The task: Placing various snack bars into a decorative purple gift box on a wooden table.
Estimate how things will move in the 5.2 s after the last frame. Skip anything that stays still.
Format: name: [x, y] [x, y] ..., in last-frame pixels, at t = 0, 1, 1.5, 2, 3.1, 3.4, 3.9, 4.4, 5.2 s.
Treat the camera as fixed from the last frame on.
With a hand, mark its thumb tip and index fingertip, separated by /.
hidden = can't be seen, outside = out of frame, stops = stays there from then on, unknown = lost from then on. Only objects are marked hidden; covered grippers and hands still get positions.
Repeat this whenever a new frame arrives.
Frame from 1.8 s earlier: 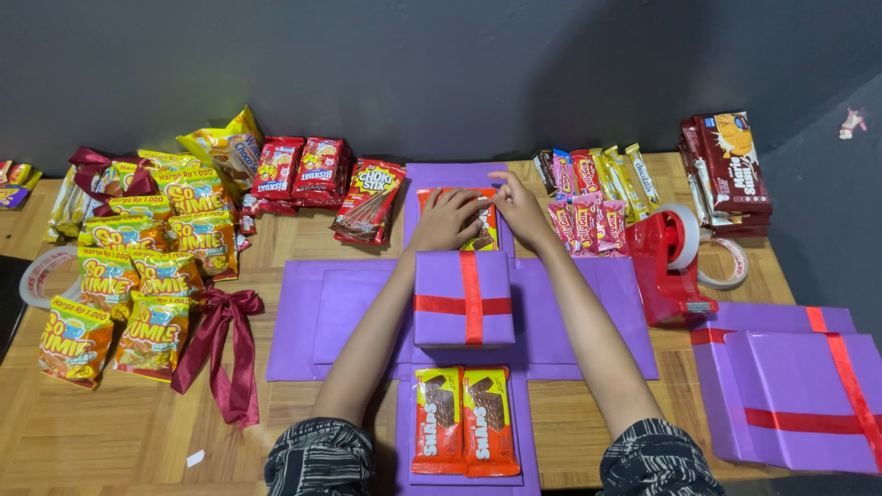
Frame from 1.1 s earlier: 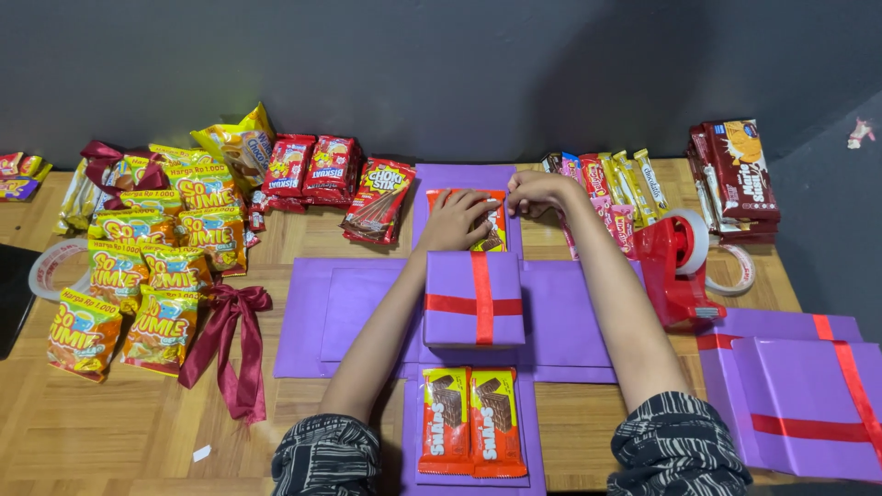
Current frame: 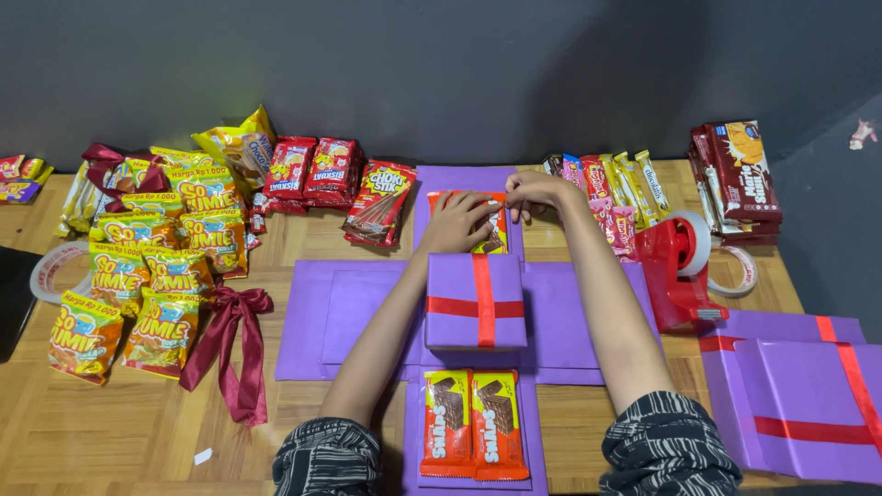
left hand: [491, 227]/[497, 208] [478, 209]/[496, 185] [454, 217]/[488, 186] [421, 241]/[442, 223] [439, 248]/[447, 227] stops
right hand: [501, 208]/[509, 199] [511, 210]/[518, 208] [513, 211]/[520, 211] [541, 245]/[553, 253] [686, 281]/[690, 280] [686, 281]/[692, 282] [688, 284]/[693, 287] [690, 298]/[695, 301] [704, 315]/[708, 317]

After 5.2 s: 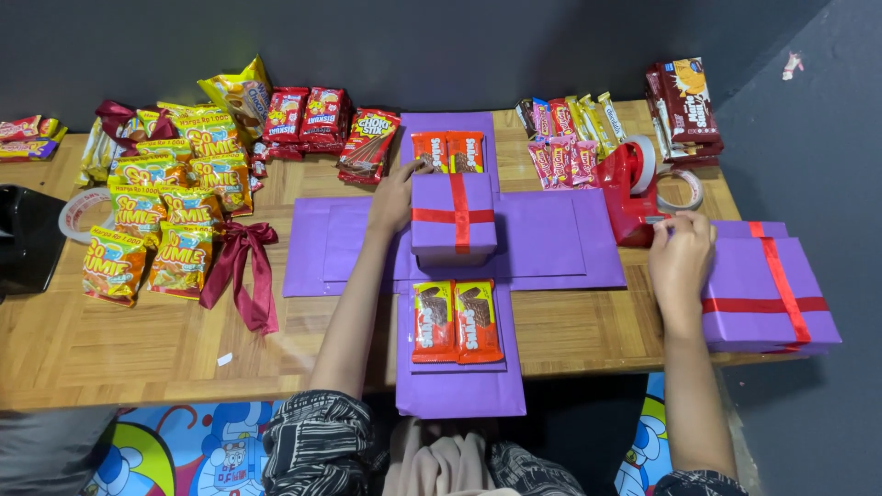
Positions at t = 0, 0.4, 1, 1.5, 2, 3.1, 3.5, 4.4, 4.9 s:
piece of clear tape: [656, 225] [533, 188] [491, 158] [486, 154] [483, 158] [485, 161] [480, 162] hidden hidden
left hand: [426, 189]/[432, 165] [407, 186]/[424, 156] [447, 159]/[454, 148] [461, 175]/[456, 143] stops
right hand: [661, 231]/[664, 231] [525, 193]/[523, 188] [494, 157]/[500, 136] [486, 161]/[485, 144] [482, 165]/[482, 151] [486, 176]/[486, 157] [486, 174]/[485, 170] [486, 166]/[485, 158] [488, 175]/[499, 156]

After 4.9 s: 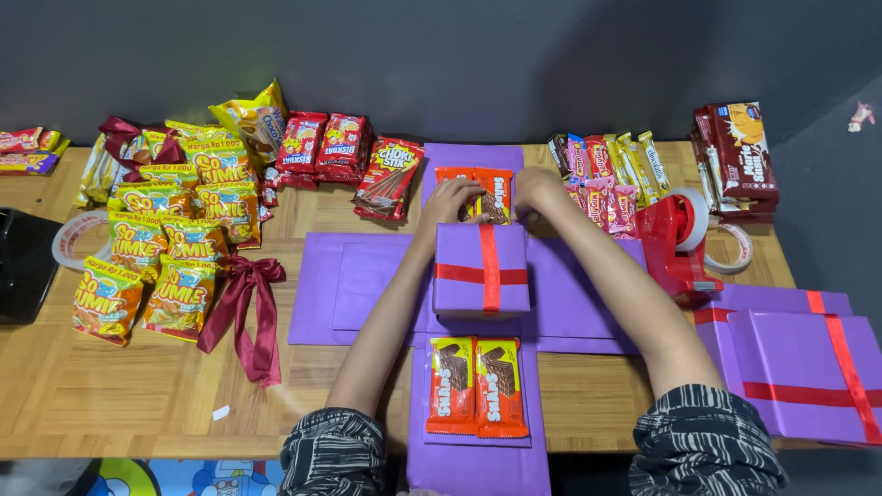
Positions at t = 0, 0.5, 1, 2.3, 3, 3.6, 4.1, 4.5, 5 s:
piece of clear tape: hidden hidden hidden hidden hidden hidden [697, 284] [700, 294] [701, 309]
left hand: [489, 218]/[485, 190] [489, 219]/[485, 191] [489, 222]/[486, 193] [424, 241]/[430, 232] stops
right hand: [512, 219]/[525, 198] [516, 218]/[526, 209] [509, 214]/[522, 223] [521, 225]/[522, 241] [698, 265]/[700, 267] [698, 271]/[703, 272] [699, 293]/[702, 296] [699, 302]/[705, 307] [696, 310]/[706, 320]

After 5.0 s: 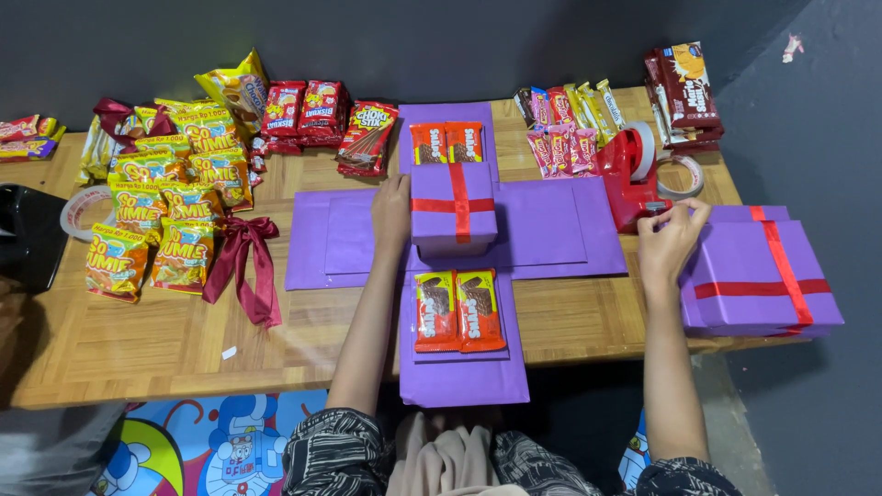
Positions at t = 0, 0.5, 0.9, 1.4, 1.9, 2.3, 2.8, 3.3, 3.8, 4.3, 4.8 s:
piece of clear tape: [659, 220] [609, 214] [503, 165] [456, 121] [425, 126] [387, 118] [411, 143] [414, 151] stops
left hand: [408, 187]/[412, 179] [408, 183]/[413, 175] [397, 180]/[402, 158] [430, 127]/[423, 103] [430, 132]/[426, 129] [378, 102]/[390, 103] [410, 123]/[411, 127] [410, 141]/[411, 139] [411, 137]/[411, 138] [413, 133]/[418, 139] [414, 136]/[419, 143]
right hand: [655, 223]/[663, 228] [600, 213]/[605, 211] [496, 168]/[495, 157] [458, 125]/[459, 74] [447, 134]/[424, 94] [448, 127]/[433, 117] [426, 156]/[422, 127] stops

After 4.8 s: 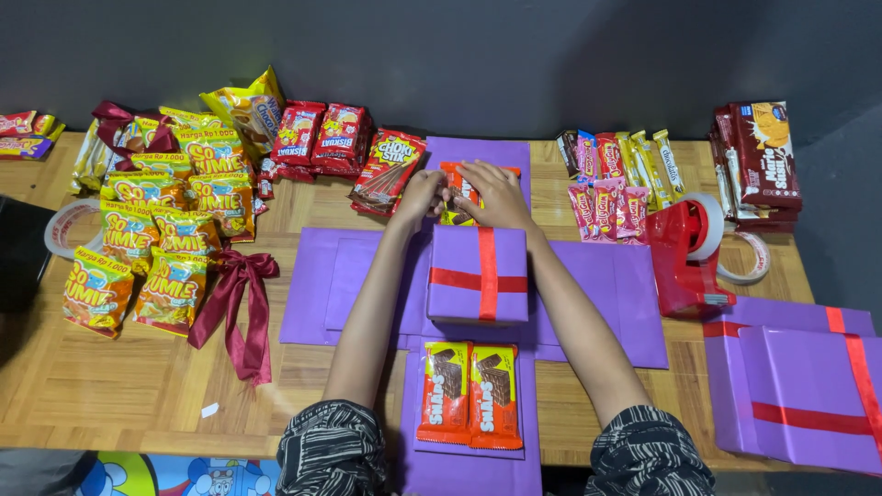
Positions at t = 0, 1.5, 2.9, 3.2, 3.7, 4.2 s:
left hand: [445, 173]/[450, 180] [430, 176]/[438, 157] [428, 195]/[436, 176] [429, 200]/[441, 181] [425, 198]/[442, 178] [428, 224]/[438, 214]
right hand: [455, 202]/[454, 168] [455, 199]/[450, 176] [456, 197]/[450, 175] [456, 199]/[451, 176] [457, 197]/[453, 175] [478, 176]/[478, 177]

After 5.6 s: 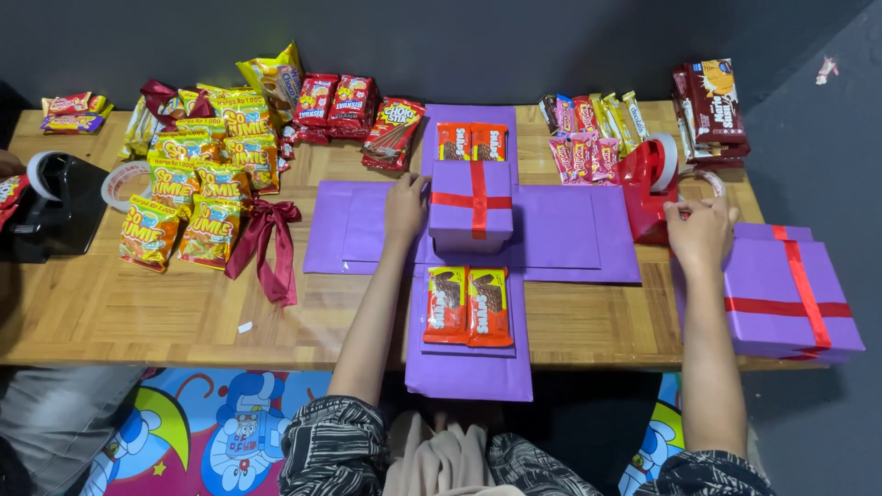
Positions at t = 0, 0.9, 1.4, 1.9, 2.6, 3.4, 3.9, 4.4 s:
piece of clear tape: hidden [674, 214] [679, 222] [682, 231] [681, 230] [548, 143] [483, 108] [456, 131]
left hand: [423, 190]/[430, 178] [421, 191]/[429, 177] [421, 192]/[430, 177] [422, 191]/[430, 177] [423, 191]/[431, 176] [423, 192]/[429, 181] [425, 135]/[431, 130] [455, 136]/[452, 129]
right hand: [669, 203]/[674, 209] [676, 211]/[679, 218] [673, 221]/[675, 231] [674, 225]/[675, 232] [680, 227]/[676, 233] [543, 145]/[542, 140] [479, 114]/[478, 61] [471, 129]/[457, 105]

